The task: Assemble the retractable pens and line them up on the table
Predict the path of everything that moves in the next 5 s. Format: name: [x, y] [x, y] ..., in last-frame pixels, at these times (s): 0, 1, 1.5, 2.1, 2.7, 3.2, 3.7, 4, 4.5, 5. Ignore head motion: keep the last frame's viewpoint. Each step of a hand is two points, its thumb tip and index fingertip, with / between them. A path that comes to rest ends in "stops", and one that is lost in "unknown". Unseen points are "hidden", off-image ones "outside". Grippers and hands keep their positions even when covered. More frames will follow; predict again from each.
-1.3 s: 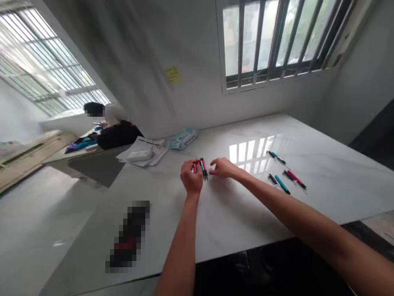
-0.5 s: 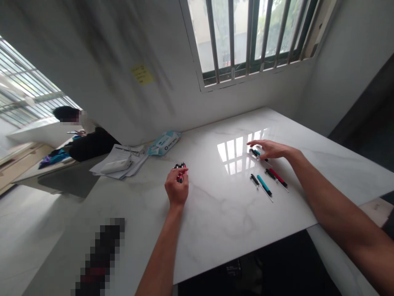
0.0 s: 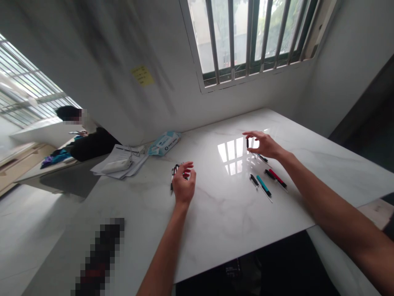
black pen top section: [247, 143] [223, 164] [225, 165] [224, 165] [225, 165] [225, 165] [226, 166] [227, 166] [227, 166] [212, 162]
small silver pen clicker: hidden hidden [250, 150] [228, 162] [228, 163] [229, 163] [230, 163] [231, 163] [232, 164] hidden
left hand: [193, 170]/[193, 164] [225, 165]/[226, 163] [226, 167]/[227, 164] [226, 167]/[227, 164] [227, 167]/[228, 165] [228, 167]/[229, 164] [228, 166]/[229, 164] [229, 167]/[229, 165] [231, 167]/[230, 166] [221, 162]/[217, 159]
right hand: [248, 150]/[242, 135] [248, 149]/[244, 147] [251, 150]/[248, 148] [230, 165]/[228, 161] [229, 165]/[229, 161] [229, 165]/[229, 162] [230, 164]/[232, 166] [231, 163]/[233, 165] [231, 164]/[235, 167] [258, 148]/[258, 146]

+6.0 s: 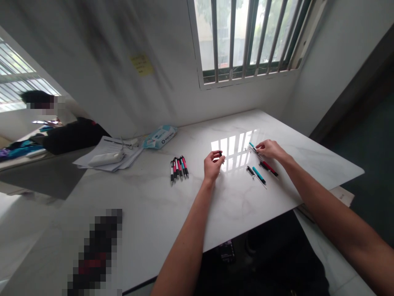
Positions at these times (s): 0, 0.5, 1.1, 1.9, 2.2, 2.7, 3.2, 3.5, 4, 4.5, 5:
black pen top section: [219, 153] [222, 152] [216, 150] [228, 157] [227, 156] [225, 154] [226, 154] [223, 155] [227, 155] [226, 156] [223, 154]
teal pen barrel with black grip: [254, 148] [230, 157] [221, 181] [232, 161] [230, 160] [229, 157] stops
small pen spring: hidden hidden hidden hidden hidden [251, 149] [247, 144] [232, 140] [229, 148] [229, 150] hidden
left hand: [226, 155]/[222, 153] [229, 154]/[226, 151] [223, 152]/[220, 150] [236, 161]/[232, 158] [232, 159]/[230, 156] [231, 157]/[227, 154] [230, 157]/[228, 154] [228, 157]/[225, 153] [231, 157]/[229, 154] [230, 158]/[228, 154] [228, 157]/[226, 153]
right hand: [257, 149]/[256, 149] [231, 161]/[230, 160] [228, 184]/[226, 178] [232, 156]/[231, 156] [240, 150]/[239, 146] [252, 153]/[251, 150] [246, 144]/[247, 142] [232, 140]/[232, 141] [229, 148]/[227, 151] [230, 150]/[230, 148] [239, 147]/[240, 144]

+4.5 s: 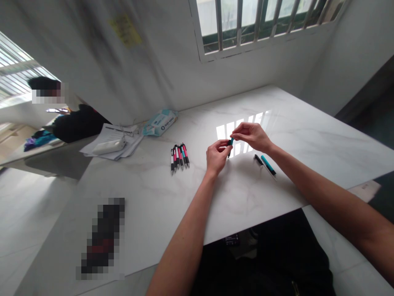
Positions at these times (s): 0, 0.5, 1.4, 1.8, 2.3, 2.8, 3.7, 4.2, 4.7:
thin pen ink refill: [268, 147] [268, 147] [265, 133] [264, 135] [252, 123] [252, 124] [245, 131] [239, 132] [239, 131]
right hand: [232, 138]/[234, 135] [245, 133]/[247, 129] [266, 134]/[267, 135] [266, 134]/[267, 136] [250, 124]/[251, 126] [249, 125]/[249, 126] [240, 136]/[238, 136] [252, 139]/[250, 139] [253, 136]/[251, 136]

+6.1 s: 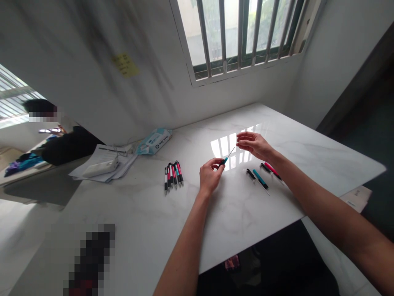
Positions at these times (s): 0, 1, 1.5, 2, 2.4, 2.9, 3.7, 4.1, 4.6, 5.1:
black pen top section: [221, 163] [224, 162] [224, 161] [247, 134] [235, 146] [233, 154] [231, 158] [231, 158] [231, 157] [228, 159]
teal pen barrel with black grip: [223, 162] [226, 161] [227, 161] [221, 160] [211, 162] [215, 163] [218, 165] stops
thin pen ink refill: [231, 151] [233, 151] [234, 155] [227, 150] [223, 153] [225, 157] hidden hidden hidden hidden
left hand: [224, 165]/[226, 162] [227, 164]/[227, 160] [228, 164]/[227, 159] [221, 163]/[223, 158] [212, 164]/[216, 158] [216, 165]/[220, 160] [219, 166]/[224, 162] stops
right hand: [239, 142]/[238, 137] [232, 155]/[230, 149] [225, 164]/[226, 160] [245, 131]/[242, 131] [233, 149]/[233, 146] [231, 156]/[229, 154] [229, 160]/[228, 158] [228, 160]/[228, 159] [234, 159]/[232, 157] [232, 157]/[231, 158]

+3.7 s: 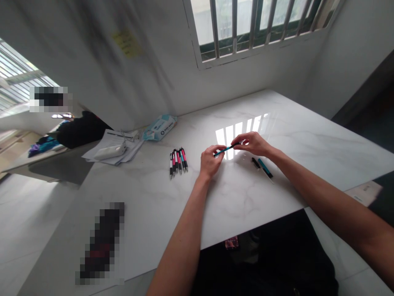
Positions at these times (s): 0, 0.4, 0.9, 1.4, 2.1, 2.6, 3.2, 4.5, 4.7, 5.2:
black pen top section: [235, 146] [235, 146] [235, 145] [232, 147] [233, 146] [233, 147] [230, 147] [213, 170] [210, 170] [209, 167]
teal pen barrel with black grip: [221, 152] [223, 152] [222, 152] [221, 153] [222, 153] [222, 153] [219, 153] [199, 170] [197, 170] [194, 165]
left hand: [223, 153]/[228, 149] [224, 154]/[229, 150] [223, 154]/[228, 149] [223, 154]/[227, 149] [224, 154]/[228, 149] [224, 154]/[228, 149] [222, 154]/[225, 150] [195, 157]/[203, 152] [195, 157]/[202, 153] [175, 153]/[181, 147]
right hand: [233, 147]/[231, 146] [232, 147]/[232, 147] [238, 146]/[236, 145] [236, 145]/[235, 146] [236, 145]/[237, 146] [235, 145]/[238, 148] [233, 147]/[235, 149] [215, 173]/[216, 173] [212, 173]/[213, 173] [210, 170]/[207, 169]

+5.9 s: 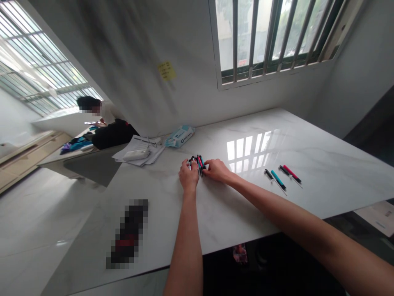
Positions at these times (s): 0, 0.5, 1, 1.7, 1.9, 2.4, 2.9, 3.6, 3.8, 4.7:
black pen top section: [204, 167] [205, 162] [205, 156] stops
black pen top section: [268, 174] [268, 174] [268, 174] [238, 166] [233, 162] [233, 168] [232, 169] [235, 168] stops
small silver pen clicker: hidden hidden hidden hidden hidden [262, 166] [239, 161] [240, 165] stops
left hand: [193, 162]/[188, 159] [211, 161]/[211, 156] [219, 163]/[221, 158] [242, 169]/[240, 166] [237, 167]/[235, 164] [234, 171]/[236, 168] [233, 170]/[235, 168] [237, 170]/[238, 167] stops
right hand: [204, 170]/[203, 167] [258, 169]/[245, 159] [274, 179]/[258, 164] [240, 173]/[230, 164] [247, 172]/[241, 158] [264, 171]/[262, 169] [240, 165]/[237, 159] [241, 165]/[238, 163] [241, 167]/[240, 166] [241, 168]/[242, 169]

